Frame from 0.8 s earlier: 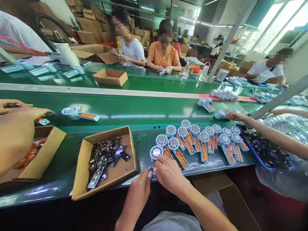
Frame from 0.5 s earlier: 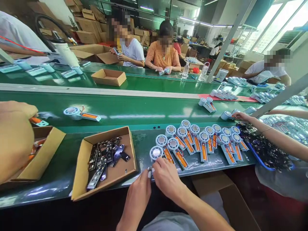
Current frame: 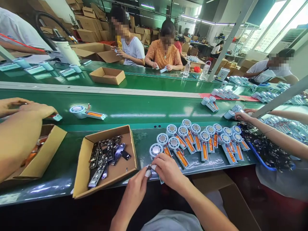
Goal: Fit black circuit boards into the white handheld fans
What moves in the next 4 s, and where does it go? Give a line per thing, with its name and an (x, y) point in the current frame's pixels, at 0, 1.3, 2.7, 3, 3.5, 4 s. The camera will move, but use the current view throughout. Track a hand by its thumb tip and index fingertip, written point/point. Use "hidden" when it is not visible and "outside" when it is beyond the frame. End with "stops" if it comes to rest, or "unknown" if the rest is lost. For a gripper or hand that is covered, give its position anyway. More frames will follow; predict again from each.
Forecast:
left hand: (147, 174)/(153, 171) (144, 173)/(144, 164) (148, 170)/(151, 171) (148, 173)/(145, 166) (148, 173)/(148, 165) (145, 175)/(149, 167)
right hand: (154, 167)/(150, 169) (164, 162)/(157, 159) (153, 168)/(148, 170) (150, 171)/(148, 169) (155, 166)/(151, 167) (154, 166)/(150, 169)

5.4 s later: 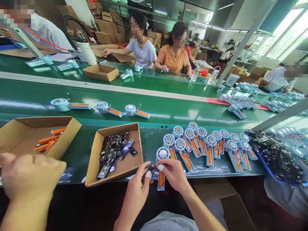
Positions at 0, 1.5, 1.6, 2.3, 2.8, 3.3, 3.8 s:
black circuit board: (152, 169) (177, 184) (178, 183) (168, 180) (172, 184) (172, 181) (174, 180)
left hand: (147, 173)/(152, 163) (158, 174)/(159, 167) (164, 172)/(161, 166) (162, 167)/(157, 163) (158, 171)/(158, 164) (160, 170)/(157, 165) (161, 166)/(162, 163)
right hand: (157, 165)/(154, 166) (167, 166)/(164, 166) (168, 168)/(165, 169) (171, 179)/(169, 180) (165, 170)/(171, 191) (165, 183)/(165, 174) (174, 185)/(168, 173)

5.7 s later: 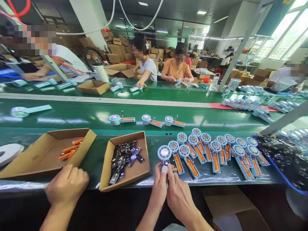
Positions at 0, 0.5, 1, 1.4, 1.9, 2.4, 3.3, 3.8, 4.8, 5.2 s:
black circuit board: (167, 172) (165, 173) (161, 165) stops
white handheld fan: (177, 156) (177, 156) (176, 150) (179, 165) (177, 167) (177, 167) stops
black circuit board: hidden (139, 156) (153, 157) (166, 176) (171, 177) (163, 177) (167, 180) (168, 180) (168, 178) (164, 178)
left hand: (165, 166)/(166, 164) (136, 153)/(136, 154) (154, 165)/(155, 163) (165, 182)/(165, 178) (177, 175)/(177, 175) (172, 178)/(171, 175) (169, 183)/(171, 185) (165, 184)/(169, 186) (164, 183)/(167, 189) (162, 181)/(165, 176)
right hand: (172, 183)/(166, 163) (167, 182)/(166, 166) (174, 157)/(172, 158) (181, 170)/(174, 168) (183, 176)/(176, 168) (173, 186)/(166, 174) (174, 177)/(171, 181) (174, 177)/(173, 182) (173, 176)/(168, 178) (187, 177)/(183, 169)

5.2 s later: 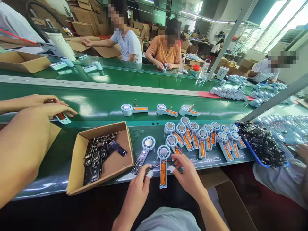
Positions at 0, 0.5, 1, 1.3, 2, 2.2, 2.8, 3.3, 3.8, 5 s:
black circuit board: (151, 169) (154, 167) (154, 165) (154, 166) (155, 168) (154, 167) (150, 170) (154, 169) (156, 171) (157, 168)
left hand: (148, 173)/(152, 167) (151, 173)/(155, 170) (155, 168)/(156, 169) (154, 169)/(152, 163) (152, 171)/(156, 166) (153, 171)/(157, 168) (148, 173)/(152, 162) (150, 174)/(154, 163) (152, 174)/(156, 166) (154, 174)/(156, 169)
right hand: (175, 166)/(170, 159) (161, 164)/(155, 165) (159, 167)/(153, 167) (161, 163)/(155, 164) (161, 164)/(153, 164) (161, 164)/(154, 167) (165, 169)/(160, 171) (162, 166)/(157, 167) (163, 166)/(157, 167) (160, 165)/(155, 167)

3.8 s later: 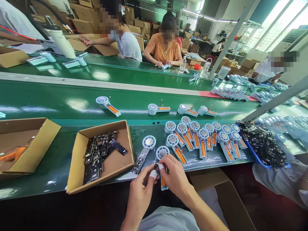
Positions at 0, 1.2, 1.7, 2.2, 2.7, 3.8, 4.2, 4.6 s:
white handheld fan: (163, 165) (163, 165) (163, 162) (159, 165) (157, 164) (158, 163) (161, 162) (160, 159)
black circuit board: (157, 170) (160, 168) (166, 177) (179, 179) (170, 179) (163, 168) (171, 174) (164, 173)
right hand: (163, 166)/(158, 167) (161, 165)/(155, 166) (157, 168)/(157, 164) (165, 170)/(164, 166) (166, 167)/(165, 159) (162, 170)/(164, 174) (169, 175)/(166, 162) (168, 174)/(162, 157)

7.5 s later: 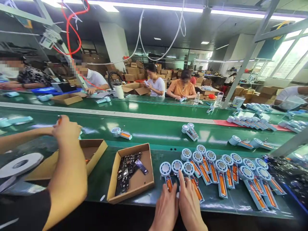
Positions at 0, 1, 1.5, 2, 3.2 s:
black circuit board: hidden (131, 167) (160, 190) (162, 197) (161, 191)
left hand: (171, 198)/(175, 186) (136, 170)/(133, 159) (164, 192)/(165, 192) (169, 192)/(171, 193) (161, 192)/(163, 194)
right hand: (186, 191)/(178, 170) (172, 185)/(166, 184) (173, 187)/(171, 188) (175, 190)/(173, 192) (168, 190)/(164, 192)

